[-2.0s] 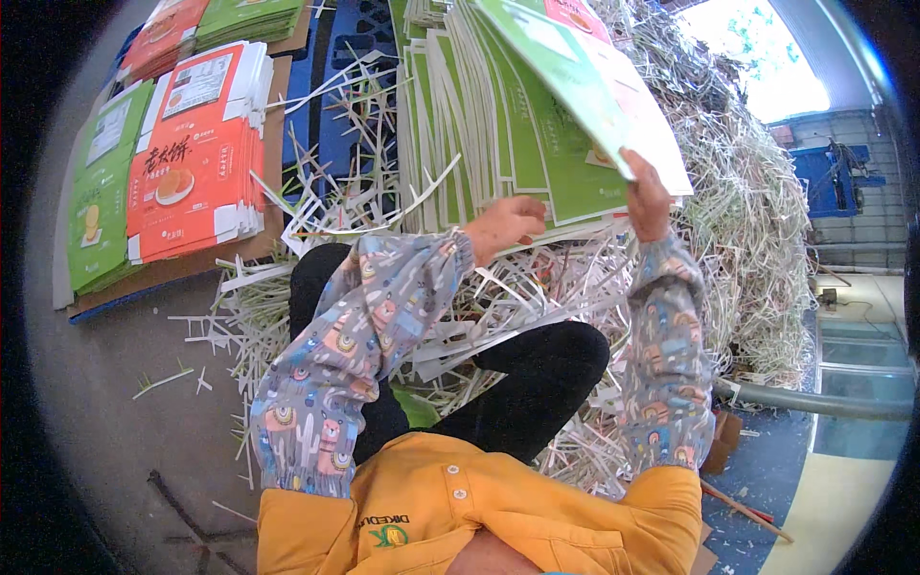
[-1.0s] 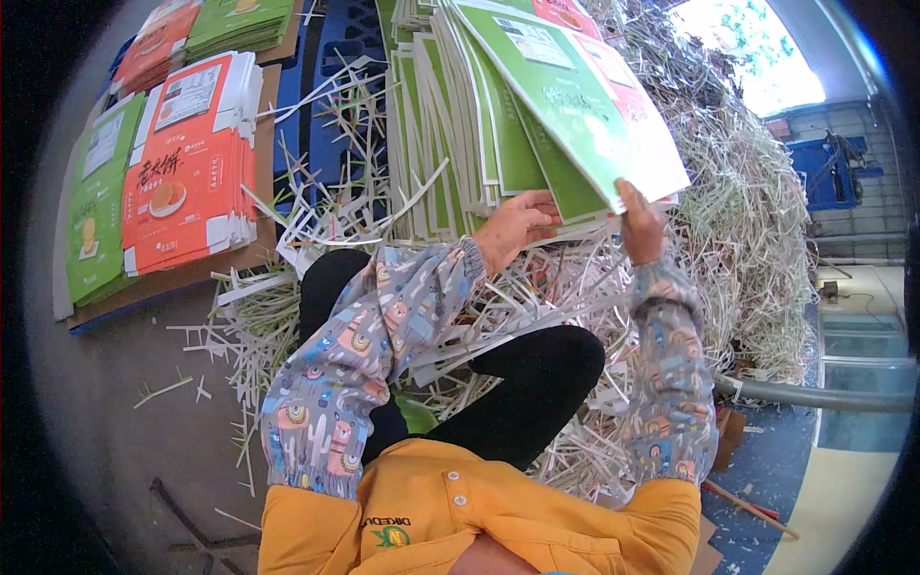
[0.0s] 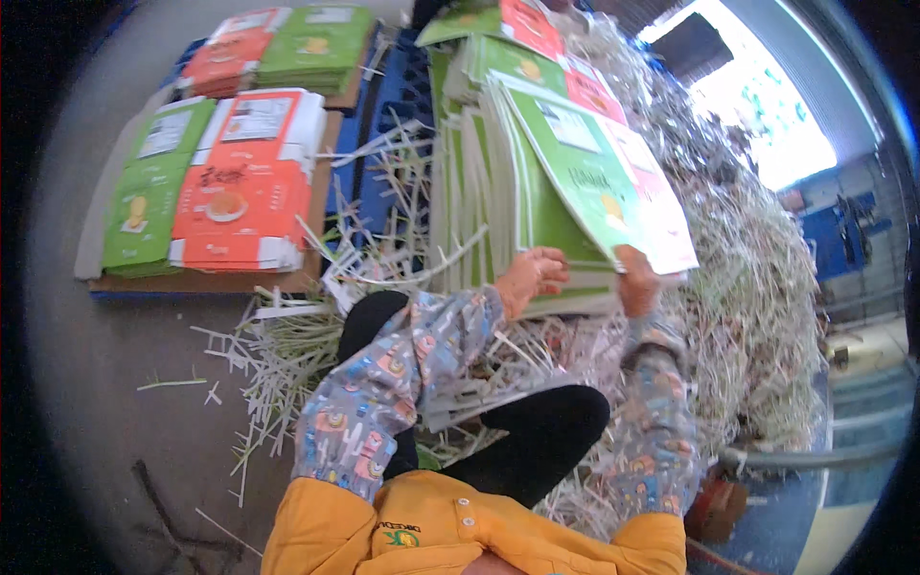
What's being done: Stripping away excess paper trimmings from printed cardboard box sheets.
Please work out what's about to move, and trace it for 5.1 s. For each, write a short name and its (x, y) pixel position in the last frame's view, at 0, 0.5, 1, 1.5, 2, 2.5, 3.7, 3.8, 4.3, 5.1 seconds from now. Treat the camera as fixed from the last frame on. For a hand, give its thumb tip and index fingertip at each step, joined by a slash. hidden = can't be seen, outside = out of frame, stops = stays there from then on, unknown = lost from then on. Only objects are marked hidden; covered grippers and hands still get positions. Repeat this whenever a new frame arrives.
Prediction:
green printed cardboard box sheets: (586, 172) (539, 206) (517, 248) (521, 243) (544, 254) (549, 235) (534, 257) (534, 254) (525, 260) (538, 293)
red printed cardboard box sheets: (654, 194) (649, 233) (638, 245) (640, 238) (654, 252) (659, 249) (647, 258) (647, 256) (644, 262) (646, 250)
white and green paper edge strip: hidden (570, 331) (573, 361) (574, 353) (588, 367) (566, 362) hidden hidden hidden hidden
long white paper edge strips: hidden (467, 230) (443, 270) (444, 284) (465, 303) (461, 278) (463, 307) (466, 316) (456, 342) (485, 356)
left hand: (561, 264)/(565, 257) (474, 255)/(501, 259) (495, 347)/(490, 326) (499, 353)/(495, 332) (518, 354)/(511, 326) (502, 320)/(496, 289) (508, 374)/(508, 364) (501, 388)/(502, 384) (457, 410)/(447, 417) (485, 328)/(479, 312)
right hand: (627, 264)/(620, 247) (516, 330)/(515, 313) (548, 350)/(536, 337) (545, 358)/(534, 352) (575, 375)/(567, 364) (568, 367)/(554, 367) (570, 348)/(559, 335) (568, 348)/(557, 337) (571, 351)/(563, 341) (603, 374)/(591, 362)

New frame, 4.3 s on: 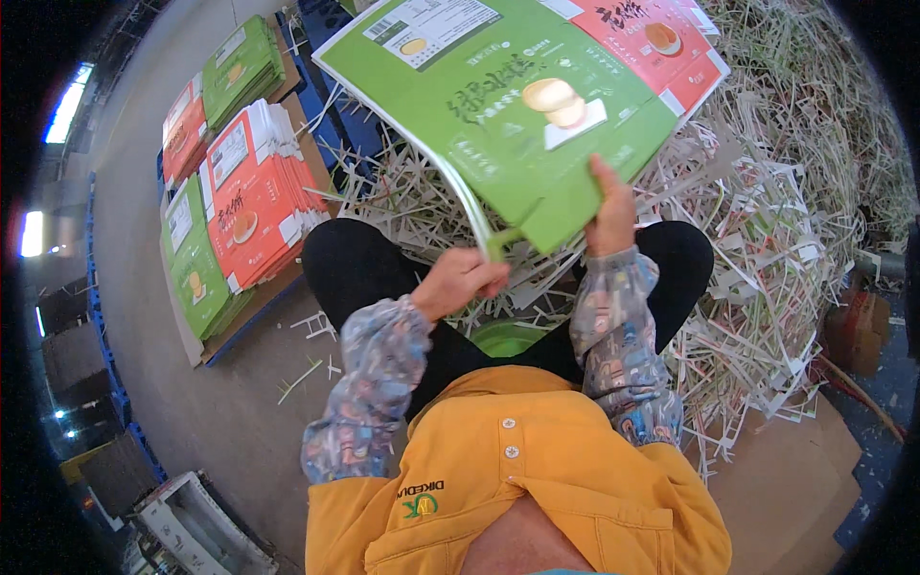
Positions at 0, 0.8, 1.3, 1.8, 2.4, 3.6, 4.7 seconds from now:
green printed cardboard box sheets: (492, 86) (530, 111) (533, 106) (544, 103) (534, 104) (540, 94) (527, 101)
red printed cardboard box sheets: (630, 20) (622, 6) (620, 7) (615, 0) (606, 3) outside outside
long white paper edge strips: (469, 204) (507, 204) (516, 254) (429, 281) hidden hidden hidden
left hand: (499, 274)/(497, 285) (482, 176)/(484, 161) (481, 186)/(489, 185) (376, 222)/(366, 197) (499, 174)/(508, 184) (435, 261)/(419, 239) (350, 111)/(368, 105)
right hand: (600, 157)/(591, 150) (661, 173)/(644, 163) (670, 173)/(653, 164) (690, 165)/(670, 158) (684, 166)/(667, 159) (694, 160)/(673, 153) (690, 166)/(667, 160)

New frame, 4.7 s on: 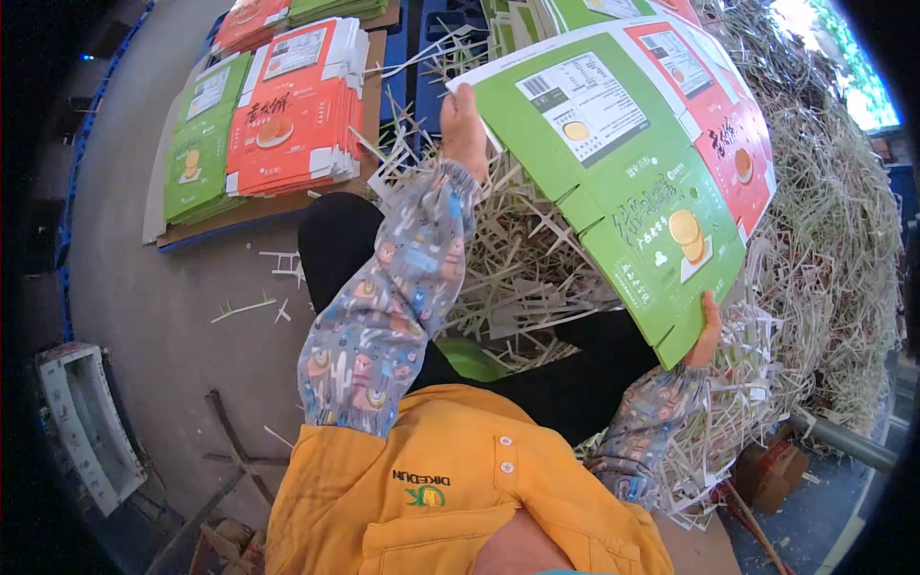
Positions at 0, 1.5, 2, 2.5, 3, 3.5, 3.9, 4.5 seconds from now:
green printed cardboard box sheets: (625, 180) (582, 175) (571, 163) (569, 133) (487, 138) (490, 136) (403, 124) (356, 83)
red printed cardboard box sheets: (716, 126) (710, 150) (707, 147) (726, 137) (673, 153) (701, 141) (693, 152) (695, 150)
left hand: (468, 88)/(482, 92) (555, 250)/(555, 229) (517, 227)/(517, 210) (456, 170)/(464, 150) (386, 176)/(399, 156) (388, 184)/(401, 163) (248, 179)/(266, 142) (199, 167)/(208, 114)
right hand: (711, 294)/(694, 279) (703, 316)/(694, 310) (716, 246)/(718, 238) (743, 257)/(743, 246) (704, 261)/(705, 254) (632, 69)/(645, 44) (587, 48)/(593, 30) (729, 64)/(716, 61)

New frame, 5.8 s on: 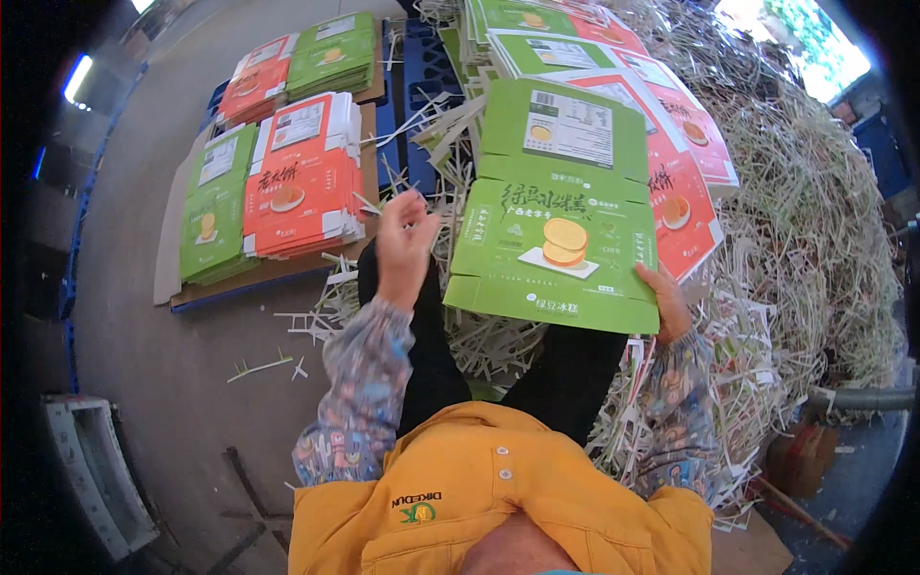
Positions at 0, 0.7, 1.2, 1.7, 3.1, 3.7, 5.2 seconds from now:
green printed cardboard box sheets: (561, 198) (146, 326) (111, 226) (189, 201) (248, 189) stops
red printed cardboard box sheets: (655, 170) (655, 170) (655, 170) (655, 170) (642, 169) (641, 159) (619, 167)
white and red paper trimmings: hidden hidden hidden hidden hidden (713, 270) (665, 280)
left hand: (438, 228)/(437, 213) (256, 272)/(253, 239) (106, 217)/(106, 214) (203, 259)/(201, 256) (286, 193)/(276, 185) (625, 250)/(626, 229) (412, 193)/(408, 185)
right hand: (641, 265)/(632, 250) (411, 242)/(394, 220) (452, 229)/(450, 235) (518, 247)/(521, 255) (690, 282)/(673, 282) (679, 265)/(671, 255) (635, 265)/(629, 257)

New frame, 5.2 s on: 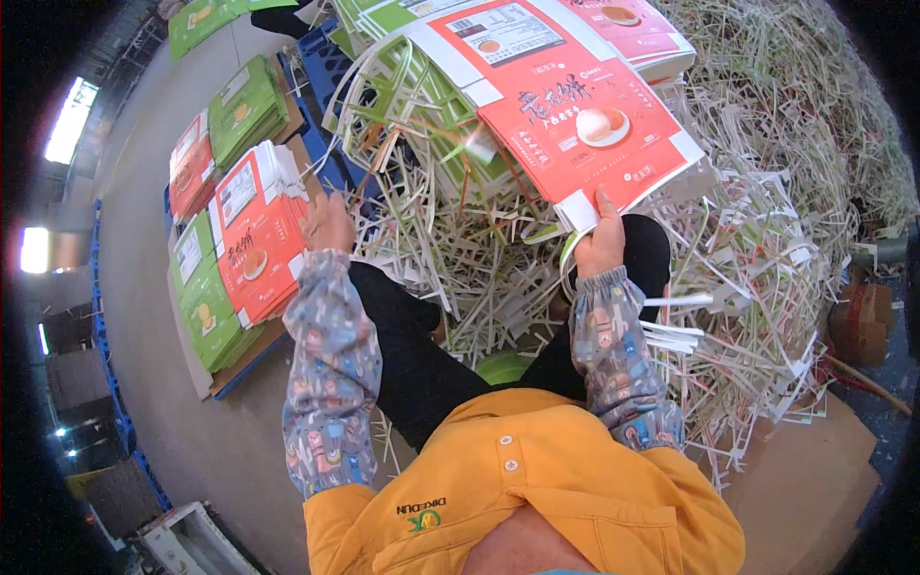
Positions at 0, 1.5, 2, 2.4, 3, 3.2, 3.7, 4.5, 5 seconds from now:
red printed cardboard box sheets: (553, 89) (543, 115) (527, 122) (524, 122) (523, 115) (525, 129) (498, 150) (480, 150) (464, 179)
white and red paper trimmings: (647, 194) (712, 181) (668, 204) hidden hidden hidden hidden hidden hidden
left hand: (353, 207)/(347, 201) (483, 182)/(490, 168) (464, 213)/(454, 191) (482, 268)/(442, 191) (468, 224)/(455, 194) (439, 260)/(467, 232) (502, 267)/(486, 245) (450, 272)/(432, 247) (378, 300)/(375, 264)
right hand: (607, 189)/(600, 180) (762, 277)/(764, 269) (662, 220)/(675, 206) (628, 244)/(647, 194) (630, 195)/(638, 178) (624, 229)/(635, 216) (620, 158)/(651, 145) (593, 140)/(583, 142) (717, 127)/(719, 131)

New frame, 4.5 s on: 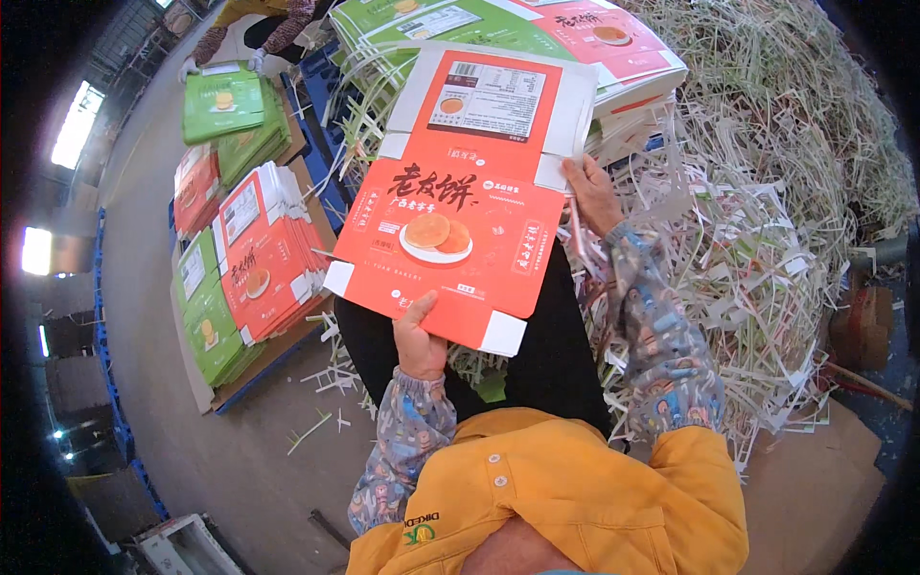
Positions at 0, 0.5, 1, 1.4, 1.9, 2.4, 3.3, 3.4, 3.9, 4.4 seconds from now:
red printed cardboard box sheets: (460, 175) (445, 204) (457, 273) (460, 276) (457, 278) (459, 303) (462, 314) (462, 314) (462, 314) (474, 318)
tangled bunch of long paper trimmings: hidden (407, 82) (444, 102) (432, 123) (387, 137) (410, 143) (410, 165) (410, 165) (418, 191) (468, 154)
left hand: (432, 294)/(417, 270) (364, 322)/(363, 287) (361, 360)/(362, 320) (377, 369)/(369, 329) (381, 390)/(371, 337) (368, 395)/(358, 345) (377, 411)/(368, 361) stops
right hand: (573, 160)/(564, 162) (701, 139)/(703, 143) (658, 98)/(662, 79) (452, 134)/(455, 106) (418, 153)/(441, 141) (446, 145)/(453, 141) (420, 137)/(420, 98) (413, 151)/(409, 118) (419, 187)/(415, 180) (552, 90)/(561, 100)

